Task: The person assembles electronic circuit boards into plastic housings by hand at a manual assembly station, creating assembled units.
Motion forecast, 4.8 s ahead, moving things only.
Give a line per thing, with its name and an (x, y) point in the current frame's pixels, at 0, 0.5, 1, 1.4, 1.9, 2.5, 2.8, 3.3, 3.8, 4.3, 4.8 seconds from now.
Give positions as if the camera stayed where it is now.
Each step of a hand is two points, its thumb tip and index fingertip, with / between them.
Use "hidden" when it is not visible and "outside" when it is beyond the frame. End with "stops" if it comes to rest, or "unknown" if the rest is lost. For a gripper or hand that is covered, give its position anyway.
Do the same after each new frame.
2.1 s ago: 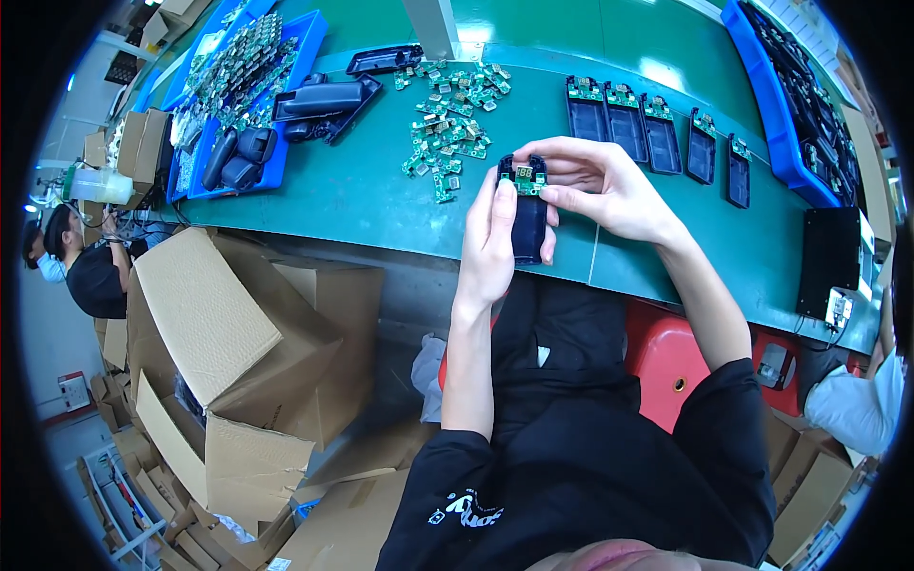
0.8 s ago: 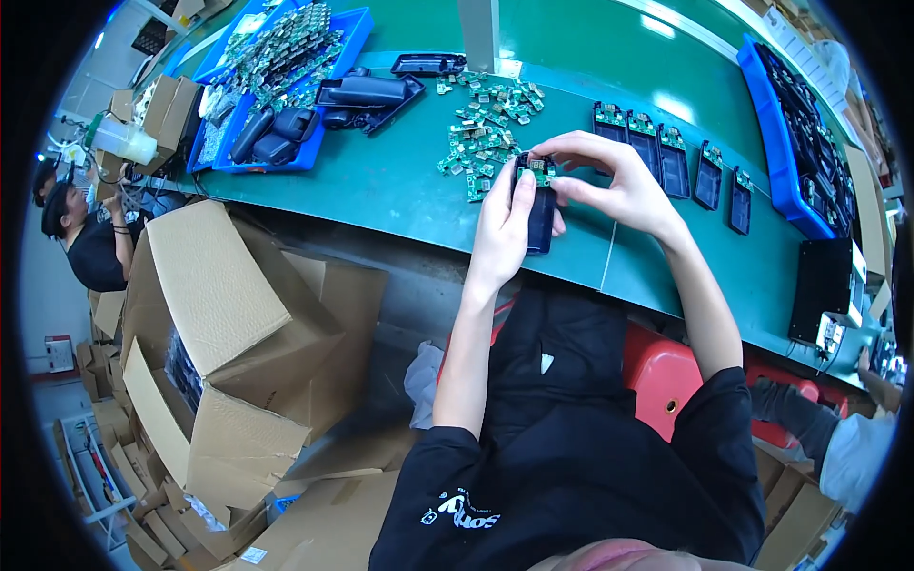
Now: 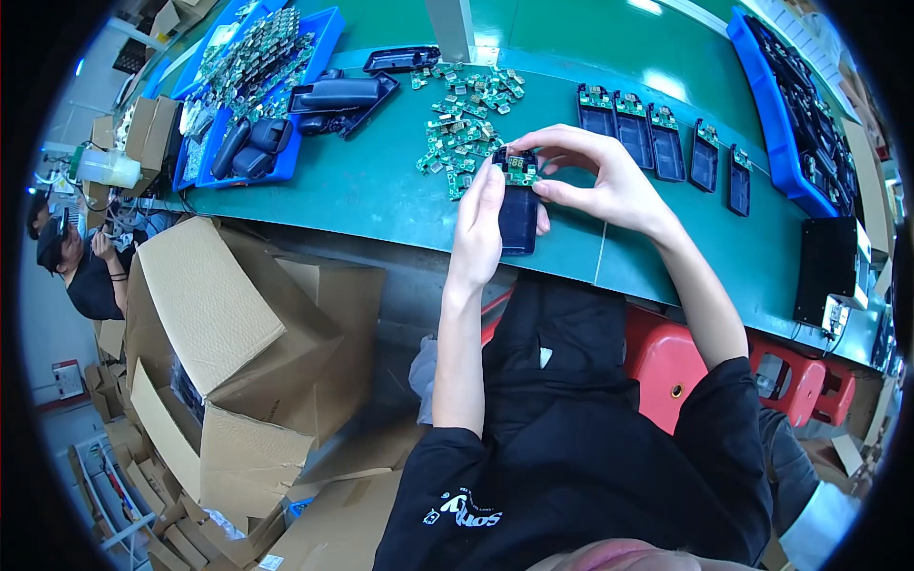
dark plastic housing: (518, 203) (518, 203) (516, 193) (527, 166) (542, 135) stops
dark plastic housing: (337, 94) (337, 94) (337, 94) (337, 94) (337, 94) (338, 94) (364, 101) (356, 112) (360, 115) (467, 204) (522, 219)
green circuit board: (520, 171) (516, 170) (515, 159) (523, 129) (532, 121) (542, 111) stops
green circuit board: hidden hidden hidden hidden hidden hidden (506, 87) (530, 114) (542, 163) (534, 181) (514, 189)
left hand: (497, 168)/(529, 159) (497, 171)/(527, 158) (481, 157)/(518, 148) (478, 164)/(502, 151) (369, 130)/(360, 119) (359, 113)/(341, 78) (376, 115)/(354, 82) (367, 113)/(349, 90) (333, 96)/(331, 99) (465, 173)/(472, 159) (523, 208)/(521, 166)
right hand: (540, 189)/(517, 149) (538, 188)/(515, 147) (529, 220)/(508, 119) (536, 212)/(507, 95) (511, 120)/(493, 55) (496, 67)/(486, 55) (514, 89)/(506, 81) (543, 123)/(536, 107) (542, 169)/(532, 139) (541, 183)/(536, 151) (536, 194)/(525, 178)

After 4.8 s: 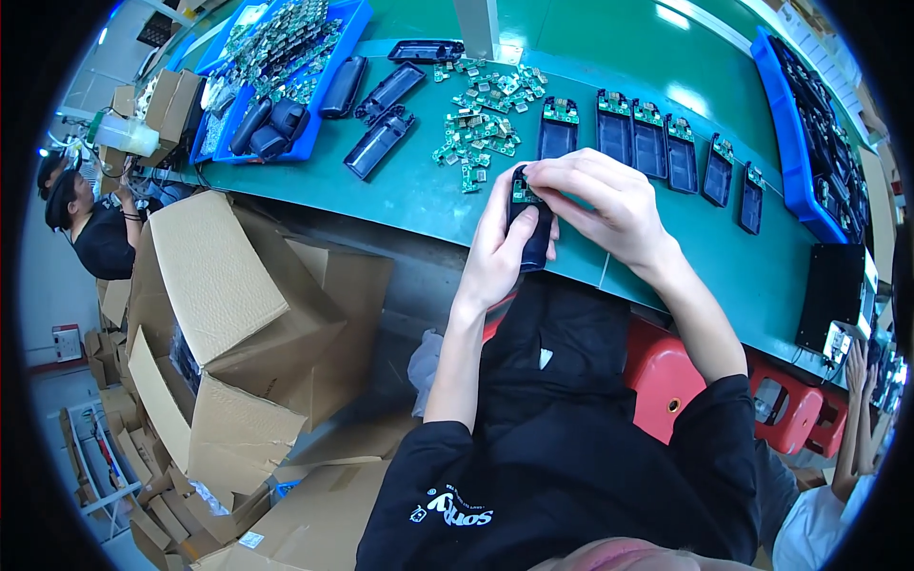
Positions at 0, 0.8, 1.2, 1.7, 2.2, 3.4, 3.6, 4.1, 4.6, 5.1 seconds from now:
dark plastic housing: (531, 218) (532, 222) (533, 221) (527, 218) (524, 221) (521, 215) (543, 220) (608, 230) (571, 224) (568, 228)
dark plastic housing: (380, 143) (380, 143) (380, 143) (380, 143) (380, 143) (380, 143) (380, 143) (376, 143) (364, 162) (448, 207)
green circuit board: (526, 187) (523, 191) (523, 187) (526, 187) (524, 189) (522, 183) (549, 186) (616, 195) (581, 188) (580, 190)
left hand: (534, 208)/(534, 166) (528, 203)/(539, 175) (520, 194)/(540, 178) (510, 187)/(534, 170) (507, 190)/(535, 175) (501, 181)/(537, 178) (526, 183)/(559, 172) (377, 135)/(363, 115) (357, 156)/(359, 149) (437, 183)/(451, 176)
right hand: (547, 195)/(537, 178) (549, 204)/(536, 181) (549, 206)/(535, 182) (549, 178)/(533, 142) (545, 202)/(515, 168) (549, 191)/(526, 147) (564, 209)/(538, 154) (621, 212)/(610, 170) (582, 202)/(579, 163) (501, 135)/(496, 116)

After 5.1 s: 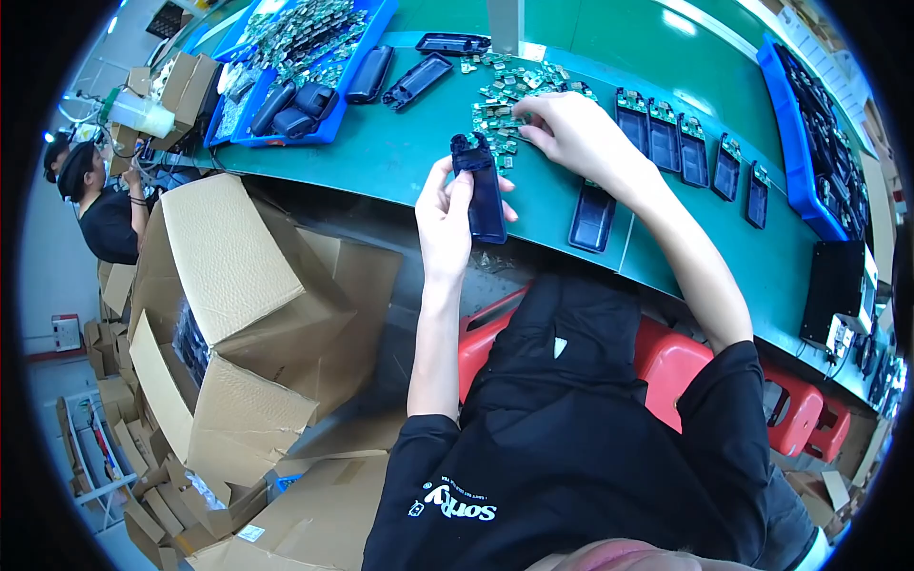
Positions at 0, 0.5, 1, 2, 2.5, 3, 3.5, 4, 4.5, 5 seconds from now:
dark plastic housing: (478, 188) (491, 164) (517, 173) (524, 181) (526, 182) (527, 182) (520, 178) (522, 177) (532, 176) (646, 226)
green circuit board: (520, 126) (529, 115) (526, 148) (523, 152) (525, 152) (526, 153) (521, 151) (523, 149) (535, 150) (656, 200)
left hand: (465, 167)/(478, 162) (486, 146)/(494, 137) (521, 166)/(523, 149) (531, 174)/(531, 146) (526, 168)/(533, 150) (514, 158)/(534, 151) (504, 154)/(529, 150) (505, 152)/(530, 151) (512, 156)/(533, 150) (471, 136)/(480, 141)
right hand: (525, 126)/(520, 108) (540, 116)/(548, 110) (532, 150)/(538, 139) (539, 159)/(541, 141) (541, 159)/(543, 144) (543, 163)/(539, 141) (540, 170)/(521, 135) (538, 169)/(525, 126) (546, 168)/(531, 119) (657, 221)/(656, 179)

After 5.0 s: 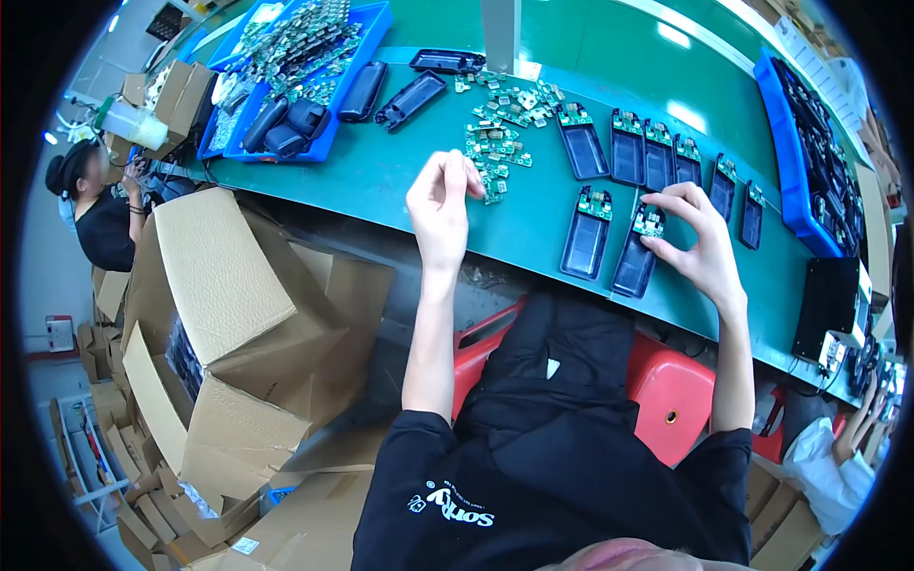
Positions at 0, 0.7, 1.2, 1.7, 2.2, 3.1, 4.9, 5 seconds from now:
dark plastic housing: (410, 100) (410, 107) (389, 164) (506, 184) (516, 191) (529, 205) stops
green circuit board: hidden (490, 123) (497, 115) (533, 176) (549, 183) (542, 177) (529, 186) (529, 181)
left hand: (463, 159)/(472, 164) (416, 114)/(395, 94) (358, 142)/(358, 124) (519, 159)/(494, 129) (540, 178)/(526, 149) (533, 183)/(535, 163) (523, 186)/(543, 176) (521, 185)/(543, 175)
right hand: (650, 244)/(649, 201) (495, 134)/(493, 114) (503, 121)/(500, 110) (544, 180)/(538, 160) (560, 190)/(558, 168) (556, 182)/(553, 161) (554, 183)/(542, 159) (555, 180)/(543, 153)

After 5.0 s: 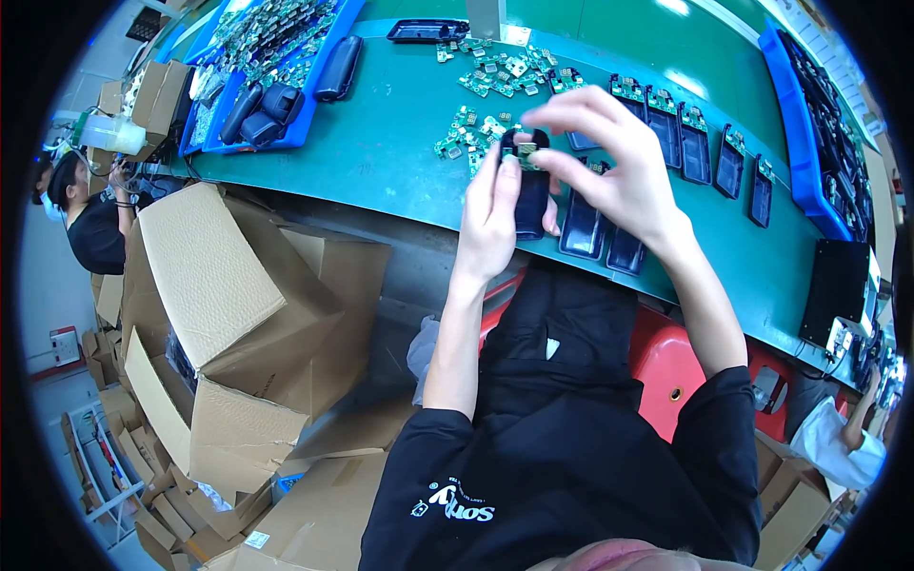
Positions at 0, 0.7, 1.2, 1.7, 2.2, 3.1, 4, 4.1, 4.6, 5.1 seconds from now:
dark plastic housing: (527, 184) (522, 187) (524, 179) (680, 210) (667, 239) stops
dark plastic housing: (427, 31) (427, 31) (427, 31) (427, 31) (427, 31) (400, 101) (456, 135) (475, 151) (521, 170) (518, 172)
green circuit board: (524, 153) (523, 157) (526, 148) (698, 176) (673, 207) stops
green circuit board: hidden hidden hidden hidden hidden (544, 59) (522, 41) (524, 54) (516, 139) (515, 142)
left hand: (513, 158)/(538, 147) (503, 158)/(532, 146) (510, 153)/(540, 140) (509, 135)/(522, 96) (433, 55)/(422, 33) (418, 79)/(416, 90) (455, 115)/(460, 101) (468, 128)/(468, 105) (511, 154)/(527, 132) (506, 152)/(530, 141)
right hand: (551, 153)/(536, 123) (545, 172)/(528, 131) (545, 172)/(530, 114) (690, 200)/(690, 144) (679, 208)/(679, 167) (547, 56)/(564, 50) (520, 46)/(528, 39) (528, 65)/(531, 50) (536, 145)/(528, 122) (533, 145)/(524, 126)

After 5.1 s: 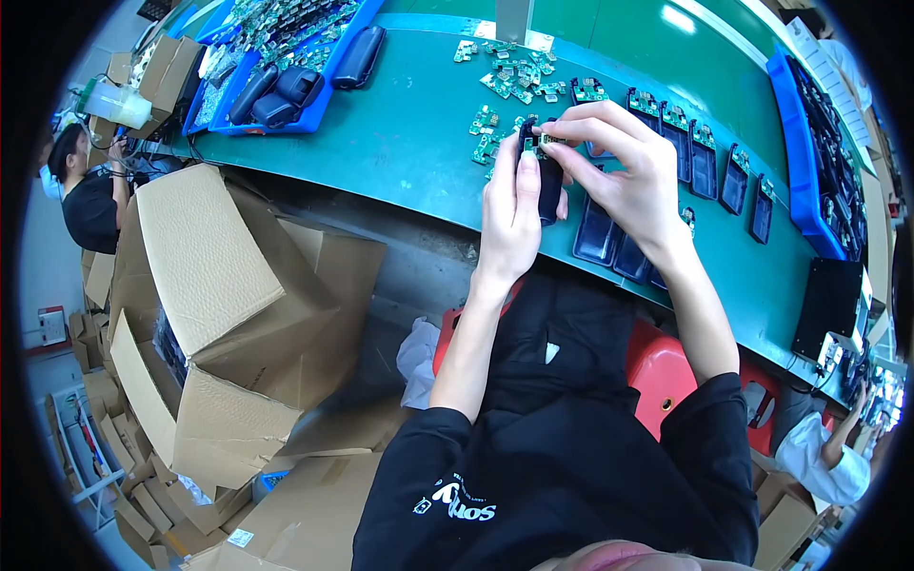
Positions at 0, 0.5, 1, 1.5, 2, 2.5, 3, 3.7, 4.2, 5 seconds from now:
dark plastic housing: (540, 174) (540, 176) (538, 181) (543, 176) (536, 180) (537, 175) (654, 192) (699, 257) stops
green circuit board: (538, 144) (541, 149) (537, 153) (545, 147) (535, 151) (536, 148) (660, 159) (710, 234) stops
left hand: (528, 154)/(550, 145) (526, 156)/(548, 147) (517, 157)/(544, 147) (521, 153)/(550, 147) (511, 153)/(546, 154) (511, 151)/(547, 155) (502, 151)/(541, 139) (536, 170)/(557, 157) (545, 180)/(560, 170) unknown
right hand: (556, 148)/(550, 129) (561, 148)/(553, 121) (563, 166)/(546, 121) (559, 167)/(542, 109) (562, 167)/(538, 124) (557, 175)/(544, 113) (661, 184)/(665, 130) (708, 256)/(713, 217) (715, 256)/(721, 232) (728, 249)/(737, 224)

